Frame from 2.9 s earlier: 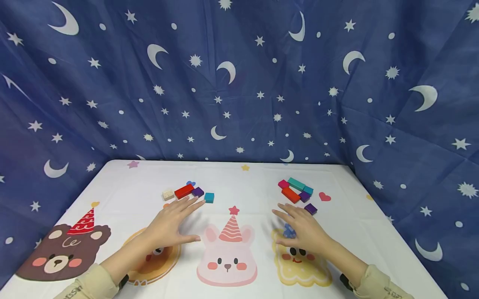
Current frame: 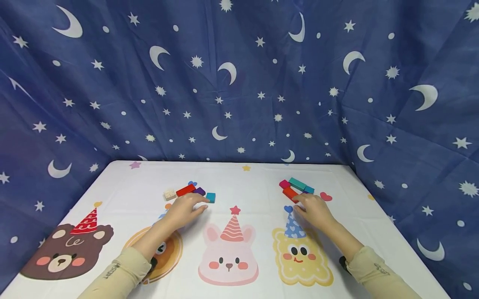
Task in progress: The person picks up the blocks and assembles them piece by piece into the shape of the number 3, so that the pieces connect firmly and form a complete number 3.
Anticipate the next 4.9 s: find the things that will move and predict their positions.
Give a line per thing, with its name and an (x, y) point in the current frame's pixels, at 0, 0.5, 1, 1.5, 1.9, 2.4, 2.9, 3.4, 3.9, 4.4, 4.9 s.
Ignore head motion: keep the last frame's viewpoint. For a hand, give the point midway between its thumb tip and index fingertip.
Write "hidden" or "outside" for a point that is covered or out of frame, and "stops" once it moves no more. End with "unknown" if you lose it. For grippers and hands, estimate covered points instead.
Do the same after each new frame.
long teal block: (297, 184) (297, 184) (297, 184) (297, 184) (297, 184) (296, 182) (295, 182) (295, 182) (296, 177) (275, 189) (268, 195)
right hand: (293, 204) (294, 196) (298, 188) (297, 186) (298, 184) (298, 184) (298, 186) (299, 185) (297, 179) (277, 190) (269, 197)

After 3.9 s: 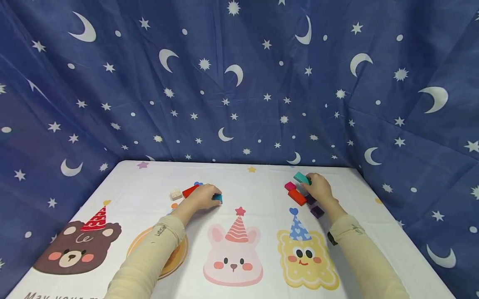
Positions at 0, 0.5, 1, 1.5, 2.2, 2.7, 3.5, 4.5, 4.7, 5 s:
small blue cube block: (219, 199) (218, 200) (218, 204) (217, 207) (213, 211) (210, 212) (210, 211) (220, 210) (224, 209) (233, 209)
long teal block: (302, 179) (281, 190) (273, 196) (266, 200) (250, 204) (239, 207) stops
left hand: (220, 199) (218, 200) (218, 206) (217, 209) (214, 213) (211, 214) (211, 213) (221, 212) (225, 212) (234, 212)
right hand: (303, 181) (282, 192) (274, 198) (268, 203) (251, 205) (241, 210) (237, 211) (246, 207) (249, 208) (255, 208)

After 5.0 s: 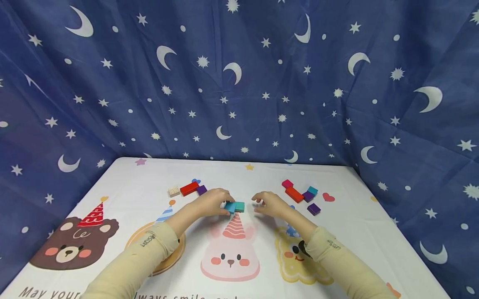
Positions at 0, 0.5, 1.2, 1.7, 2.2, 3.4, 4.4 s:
small blue cube block: (231, 207) (244, 207) (249, 207) stops
left hand: (232, 209) (244, 209) (250, 209) (249, 209) (248, 208) (228, 205) (228, 205)
right hand: (253, 206) (260, 207) (263, 209) (263, 208) (262, 209) (253, 207) (250, 207)

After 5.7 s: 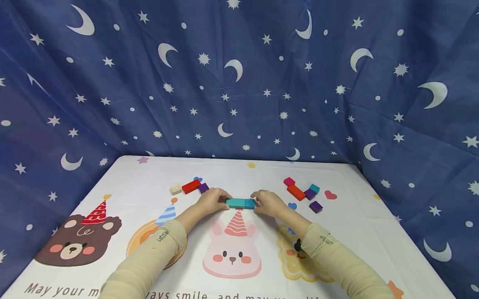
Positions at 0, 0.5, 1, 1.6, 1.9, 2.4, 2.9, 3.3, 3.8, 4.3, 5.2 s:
purple cube block: (316, 207) (316, 207) (316, 207) (316, 207) (316, 207) (316, 207) (315, 207) (315, 208) (315, 207) (314, 208) (293, 207)
right hand: (252, 204) (257, 205) (269, 206) (301, 203) (312, 203) (316, 208) (316, 207) (316, 208) (318, 209) (317, 210) (296, 208)

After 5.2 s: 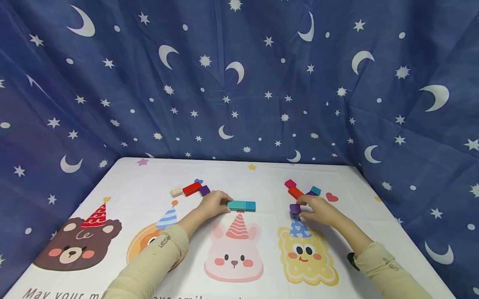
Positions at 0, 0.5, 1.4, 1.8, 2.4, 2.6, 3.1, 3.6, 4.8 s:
purple cube block: (295, 209) (283, 212) (268, 215) (260, 217) stops
right hand: (298, 210) (286, 213) (270, 217) (261, 218) (258, 219) stops

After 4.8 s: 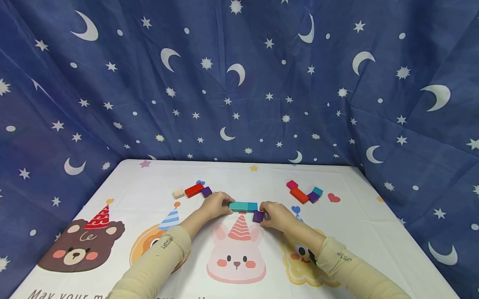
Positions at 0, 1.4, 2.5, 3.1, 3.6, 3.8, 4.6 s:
right hand: (258, 219) (264, 220) (290, 216) (302, 211) (314, 207) (318, 203) (316, 199)

